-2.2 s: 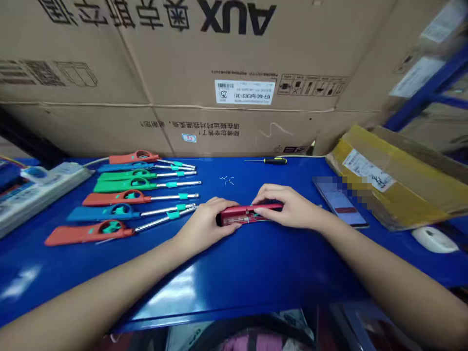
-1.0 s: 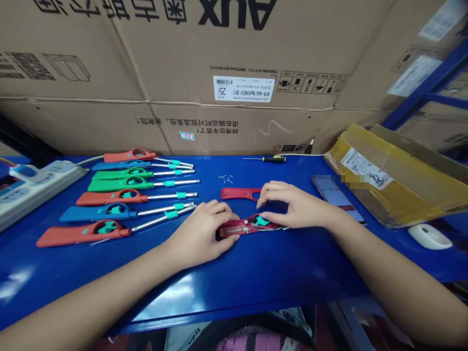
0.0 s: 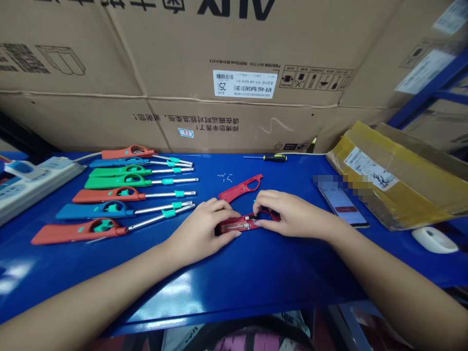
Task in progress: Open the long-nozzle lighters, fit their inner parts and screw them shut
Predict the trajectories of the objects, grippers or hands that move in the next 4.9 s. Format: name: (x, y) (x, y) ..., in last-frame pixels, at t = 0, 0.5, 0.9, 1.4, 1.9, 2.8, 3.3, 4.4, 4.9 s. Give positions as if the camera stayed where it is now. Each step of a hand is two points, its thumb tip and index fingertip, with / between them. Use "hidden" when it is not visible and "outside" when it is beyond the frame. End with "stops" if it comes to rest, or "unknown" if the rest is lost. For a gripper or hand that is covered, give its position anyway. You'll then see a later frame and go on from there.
green lighter trigger: (261, 203) (258, 200) (262, 201) (262, 197) (262, 203) (263, 202) (262, 198) (264, 201) (269, 195)
clear gas tank: (234, 227) (236, 227) (235, 229) (231, 207) (235, 212) (236, 211) stops
metal nozzle with green collar and wires: hidden hidden hidden (289, 198) hidden hidden (304, 192) hidden hidden
left hand: (239, 232)/(244, 220) (240, 231)/(242, 224) (243, 230)/(239, 227) (232, 208)/(234, 204) (241, 235)/(243, 209) (231, 221)/(236, 216) (233, 223)/(240, 214) (230, 213)/(237, 209) (237, 217)/(239, 210)
right hand: (259, 223)/(258, 219) (259, 216)/(259, 217) (272, 206)/(272, 198) (281, 202)/(274, 199) (265, 205)/(270, 207) (267, 198)/(272, 202) (263, 200)/(256, 198) (272, 196)/(268, 196) (271, 192)/(276, 198)

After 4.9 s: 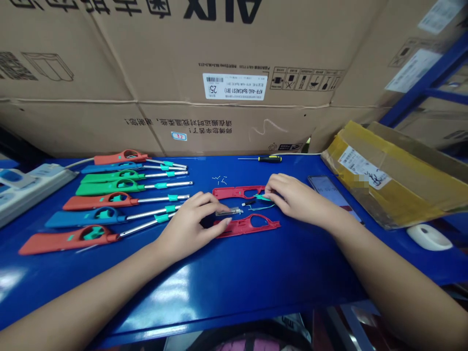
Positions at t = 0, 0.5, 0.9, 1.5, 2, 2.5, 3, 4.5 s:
green lighter trigger: (263, 197) (254, 200) (252, 205) (253, 214) (259, 201) (265, 194) (276, 181) (258, 219)
metal nozzle with green collar and wires: hidden (289, 201) (289, 208) (293, 218) (296, 220) (296, 220) (296, 220) hidden
left hand: (230, 220)/(232, 213) (253, 197)/(253, 194) (253, 205)/(251, 201) (253, 213)/(251, 211) (256, 202)/(255, 197) (259, 185)/(259, 179) (241, 210)/(247, 209) (240, 227)/(244, 222)
right hand: (264, 194)/(269, 199) (258, 210)/(251, 192) (285, 210)/(286, 211) (288, 226)/(289, 223) (261, 202)/(259, 197) (263, 191)/(259, 188) (271, 176)/(268, 175) (261, 228)/(255, 219)

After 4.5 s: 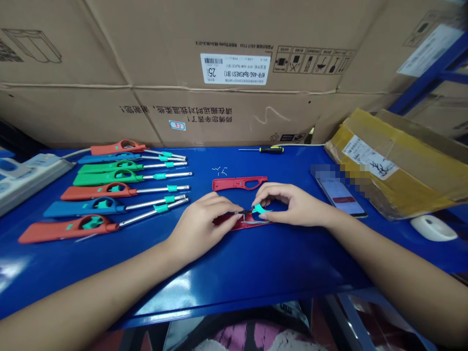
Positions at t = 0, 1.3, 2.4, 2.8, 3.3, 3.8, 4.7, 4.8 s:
metal nozzle with green collar and wires: hidden (295, 209) (285, 210) (292, 207) (293, 207) (294, 209) stops
right hand: (262, 218)/(256, 209) (254, 222)/(249, 211) (255, 216)/(250, 212) (252, 211)/(250, 215) (252, 210)/(250, 214) (251, 214)/(247, 209) (256, 211)/(250, 210) (256, 212)/(250, 211)

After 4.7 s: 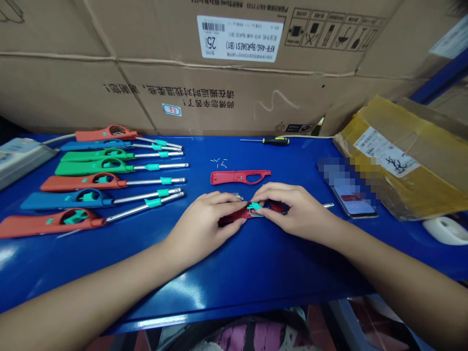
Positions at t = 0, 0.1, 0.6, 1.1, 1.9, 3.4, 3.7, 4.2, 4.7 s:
metal nozzle with green collar and wires: (306, 208) (307, 208) (306, 206) (307, 205) hidden hidden hidden (292, 208) (295, 213)
left hand: (243, 218)/(252, 208) (243, 219)/(252, 208) (243, 219)/(251, 208) (242, 222)/(252, 209) (236, 225)/(249, 210) stops
right hand: (258, 208)/(252, 207) (258, 210)/(252, 208) (256, 209)/(251, 205) (258, 210)/(250, 207) (265, 209)/(265, 214) (269, 208)/(267, 216) (263, 210)/(266, 211) (264, 216)/(267, 212) (273, 219)/(271, 213)

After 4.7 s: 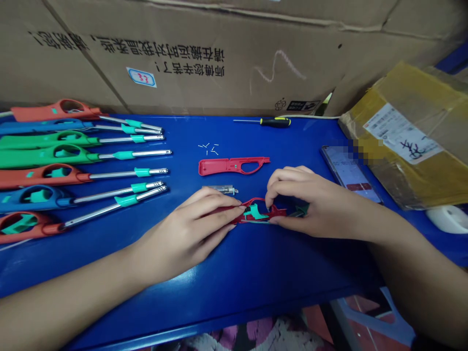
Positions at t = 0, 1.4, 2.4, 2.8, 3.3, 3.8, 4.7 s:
red lighter base half: (243, 214) (239, 206) (237, 205) stops
green lighter trigger: (255, 212) (251, 201) stops
metal nozzle with green collar and wires: (300, 211) hidden (303, 196) (306, 198) (299, 200) (291, 202) (288, 201)
left hand: (231, 227)/(251, 214) (231, 218)/(250, 202) (229, 217)/(247, 201) stops
right hand: (273, 218)/(271, 211) (266, 199)/(259, 192) (289, 199)/(289, 204) (288, 202)/(288, 207) (269, 201)/(272, 198) (263, 216)/(255, 194) (260, 212)/(249, 194)

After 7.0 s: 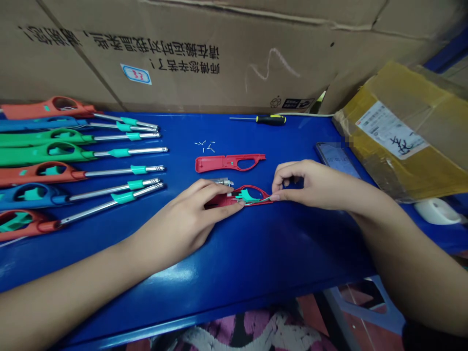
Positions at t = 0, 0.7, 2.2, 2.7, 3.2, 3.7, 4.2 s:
clear gas tank: (222, 182) (222, 182) (212, 185) (210, 185) (220, 199) stops
metal nozzle with green collar and wires: hidden (295, 196) hidden (274, 199) stops
left hand: (219, 211)/(247, 204) (219, 213)/(246, 205) (206, 193)/(215, 181) (203, 196)/(216, 184) (212, 209)/(226, 194) (209, 209)/(224, 194) (207, 207)/(224, 194)
right hand: (270, 197)/(275, 199) (298, 200)/(301, 196) (243, 207)/(239, 203) (248, 203)/(244, 204) (244, 201)/(246, 200) (244, 201)/(242, 205) (242, 205)/(244, 206)

